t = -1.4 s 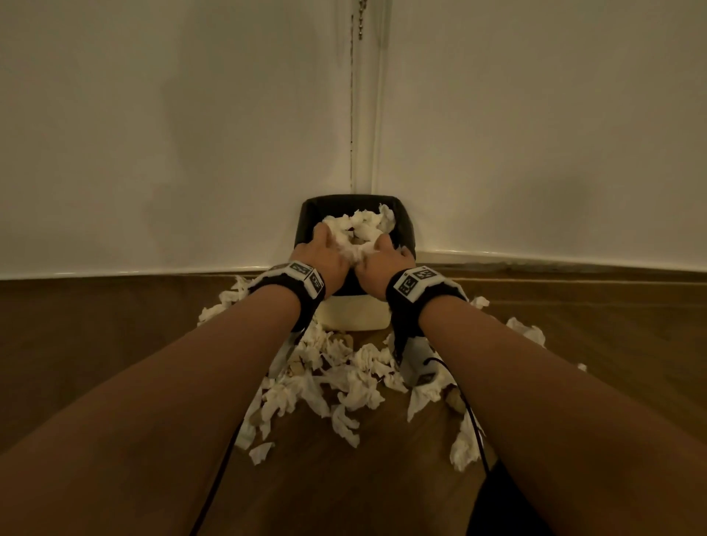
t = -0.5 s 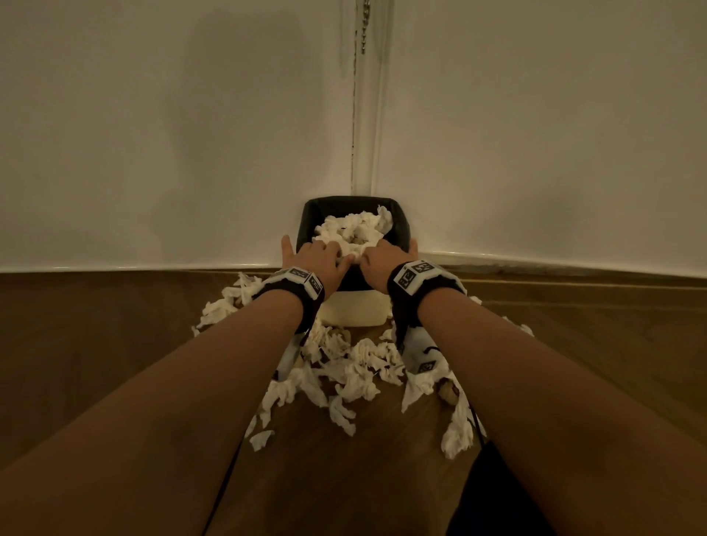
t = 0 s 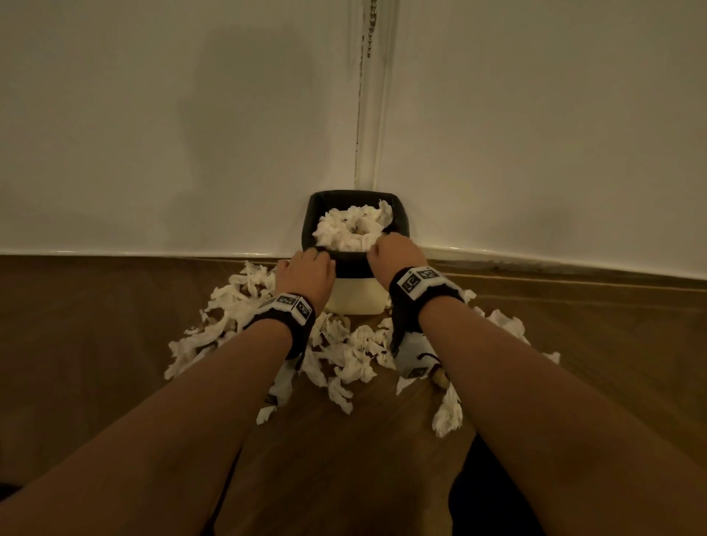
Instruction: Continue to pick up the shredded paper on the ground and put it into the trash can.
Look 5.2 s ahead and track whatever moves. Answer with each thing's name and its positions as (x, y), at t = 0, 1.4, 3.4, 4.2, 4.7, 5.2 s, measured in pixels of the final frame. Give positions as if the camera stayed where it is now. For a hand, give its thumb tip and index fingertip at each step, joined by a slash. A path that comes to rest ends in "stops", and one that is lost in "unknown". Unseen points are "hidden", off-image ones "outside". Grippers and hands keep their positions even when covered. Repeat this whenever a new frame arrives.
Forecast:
small clump of white paper: (265, 414) (265, 414) (278, 303) (368, 231) (347, 233) (337, 236)
crumpled white paper scrap: (340, 396) (344, 380) (380, 284) (441, 229) (399, 237) (353, 240)
left hand: (331, 258)/(325, 262) (273, 414)/(254, 360) (288, 314)/(283, 307) (352, 231)/(369, 210) (347, 236)/(350, 227) (337, 239)/(336, 236)
right hand: (373, 245)/(378, 258) (338, 390)/(332, 389) (377, 284)/(363, 274) (431, 228)/(430, 229) (407, 226)/(401, 229) (357, 245)/(365, 252)

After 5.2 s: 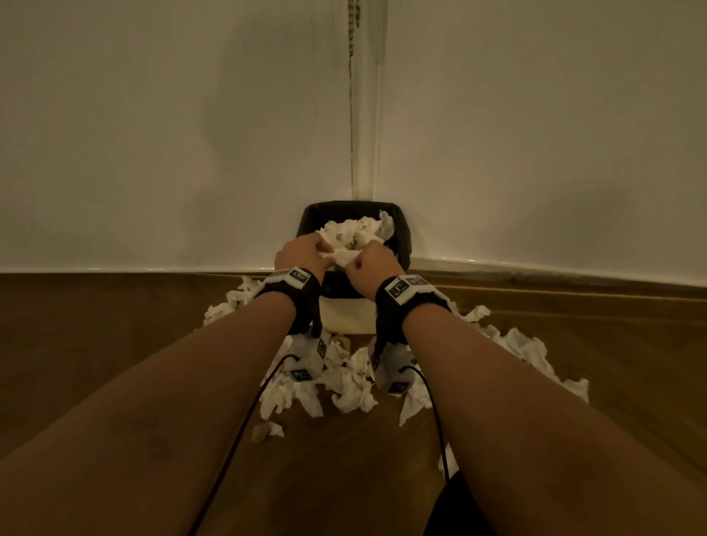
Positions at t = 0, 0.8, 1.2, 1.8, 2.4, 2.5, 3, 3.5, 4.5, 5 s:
crumpled white paper scrap: (348, 257) (367, 243) hidden hidden hidden hidden hidden hidden hidden hidden
brown and white paper scrap: (267, 431) (267, 431) hidden hidden (266, 425) (260, 421) (224, 419) (211, 391) hidden hidden
handful of white paper shreds: hidden hidden hidden (292, 389) (292, 389) (282, 392) (277, 407) (307, 356) (450, 241) (433, 201)
left hand: (332, 255)/(331, 253) (342, 253)/(337, 253) (306, 279)/(313, 290) (278, 397)/(267, 381) (270, 421)/(270, 422) (263, 417)/(265, 415) (223, 424)/(237, 415) (225, 393)/(228, 388) (316, 242)/(326, 196) (310, 188)/(311, 200)
right hand: (353, 262)/(362, 270) (361, 258)/(367, 257) (365, 256)/(367, 266) (339, 364)/(341, 368) (307, 393)/(310, 385) (295, 390)/(297, 380) (268, 423)/(266, 413) (284, 362)/(291, 364) (418, 268)/(393, 237) (460, 164)/(431, 183)

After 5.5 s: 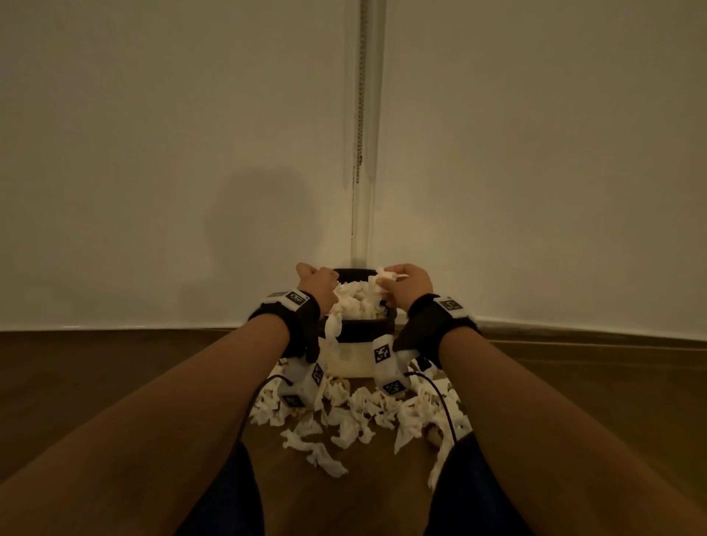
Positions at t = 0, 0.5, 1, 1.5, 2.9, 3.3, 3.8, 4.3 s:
handful of white paper shreds: (387, 277) (369, 303) (352, 304) (351, 308) hidden hidden hidden hidden
long white paper strip: (334, 324) (334, 324) hidden hidden (317, 310) (339, 305) (346, 308) (353, 311)
left hand: (333, 293)/(341, 284) (334, 296)/(330, 293) (341, 304)/(338, 305) (338, 311)/(334, 308) (284, 381)/(291, 381) (291, 422)/(297, 409) (287, 426)/(291, 419) (298, 439)/(294, 422)
right hand: (378, 280)/(381, 275) (378, 299)/(371, 300) (345, 315)/(349, 316) (337, 316)/(337, 309) (325, 294)/(325, 300) (331, 301)/(345, 304) (340, 294)/(351, 293) (302, 343)/(313, 359)

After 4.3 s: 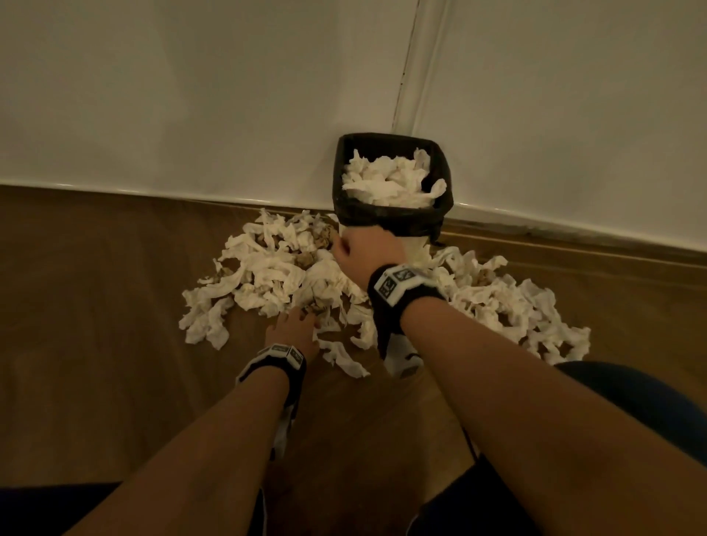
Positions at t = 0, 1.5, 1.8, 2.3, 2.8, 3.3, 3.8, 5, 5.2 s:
crumpled white paper piece: (325, 323) (324, 321) (329, 305) (354, 192) (429, 124) (423, 129) (390, 169) (374, 188) (374, 188)
twisted white paper strip: (344, 359) (356, 317) (364, 332) (434, 203) (475, 144) (435, 153) (430, 158) stops
small bunch of white shreds: hidden hidden hidden hidden hidden hidden (404, 299) (390, 290) (390, 293)
left hand: (319, 339)/(315, 319) (315, 317)/(323, 314) (322, 301)/(317, 297) (350, 196)/(353, 182) (432, 119)/(433, 112) (418, 129)/(423, 114) (391, 171)/(387, 197) (349, 296)/(354, 297) (353, 289)/(361, 283)
right hand: (333, 234)/(348, 256) (354, 336)/(352, 322) (359, 333)/(360, 332) (433, 204)/(423, 206) (491, 137)/(481, 132) (457, 157)/(444, 145) (500, 159)/(479, 165) (373, 308)/(379, 294) (388, 294)/(383, 297)

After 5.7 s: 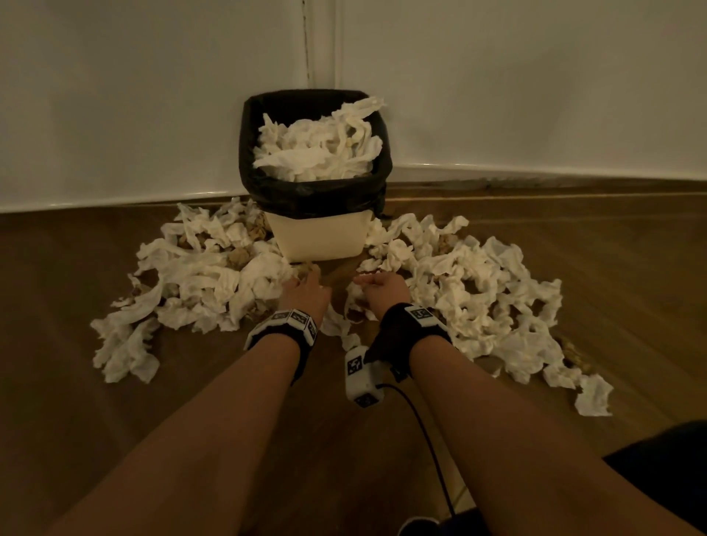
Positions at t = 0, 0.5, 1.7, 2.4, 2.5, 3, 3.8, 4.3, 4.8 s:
small white paper wad: (309, 283) (318, 283) hidden (277, 89) (288, 113) (303, 158) hidden hidden hidden
small bunch of white shreds: (359, 293) (387, 282) (418, 30) (347, 94) (335, 109) (340, 150) hidden hidden hidden
ragged white paper strip: (337, 326) (337, 326) (337, 326) (337, 326) (337, 326) (337, 326) (337, 326) (355, 364) (338, 345)
left hand: (317, 304)/(321, 295) (309, 277)/(317, 268) (221, 31)/outside (289, 84)/(292, 99) (278, 108)/(286, 103) (315, 176)/(311, 175) (358, 295)/(360, 291) (356, 364)/(348, 345) (329, 337)/(330, 336)
right hand: (365, 283)/(354, 282) (389, 281)/(381, 262) (415, 76)/(356, 45) (353, 119)/(347, 115) (346, 135)/(344, 119) (327, 206)/(325, 193) (424, 226)/(425, 231) (405, 292)/(401, 291) (386, 324)/(385, 314)

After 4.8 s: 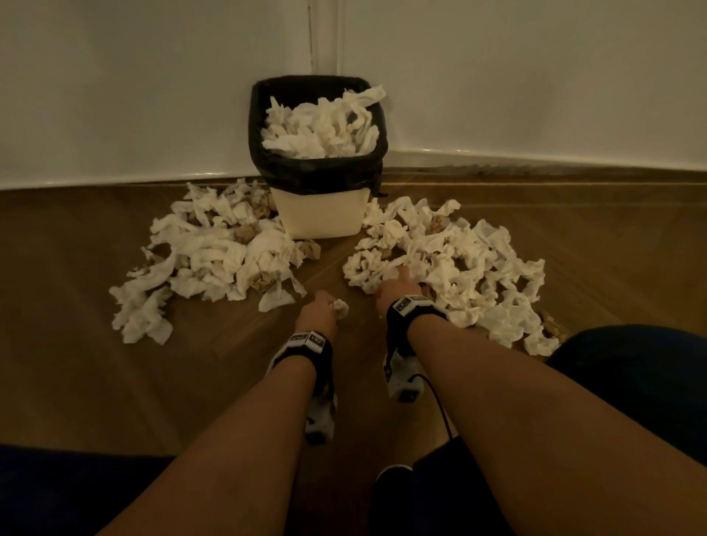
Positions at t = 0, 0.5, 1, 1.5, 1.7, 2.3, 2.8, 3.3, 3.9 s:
ragged white paper strip: (338, 308) (330, 277) (319, 175) (304, 52) (314, 67) (301, 129) (296, 137) hidden hidden
torn white paper clump: (395, 273) (408, 248) (426, 166) (407, 121) (392, 97) (360, 124) (332, 138) hidden hidden
left hand: (329, 307)/(330, 306) (350, 283)/(344, 287) (310, 188)/(326, 164) (279, 54)/(304, 38) (306, 65)/(320, 57) (293, 132)/(301, 124) (309, 158)/(304, 158) (317, 148)/(311, 153) (356, 254)/(362, 238)
right hand: (382, 296)/(381, 288) (399, 246)/(404, 244) (432, 178)/(409, 153) (402, 123)/(389, 111) (389, 104)/(396, 86) (363, 123)/(355, 123) (310, 175)/(319, 169) (338, 154)/(335, 159) (386, 251)/(393, 245)

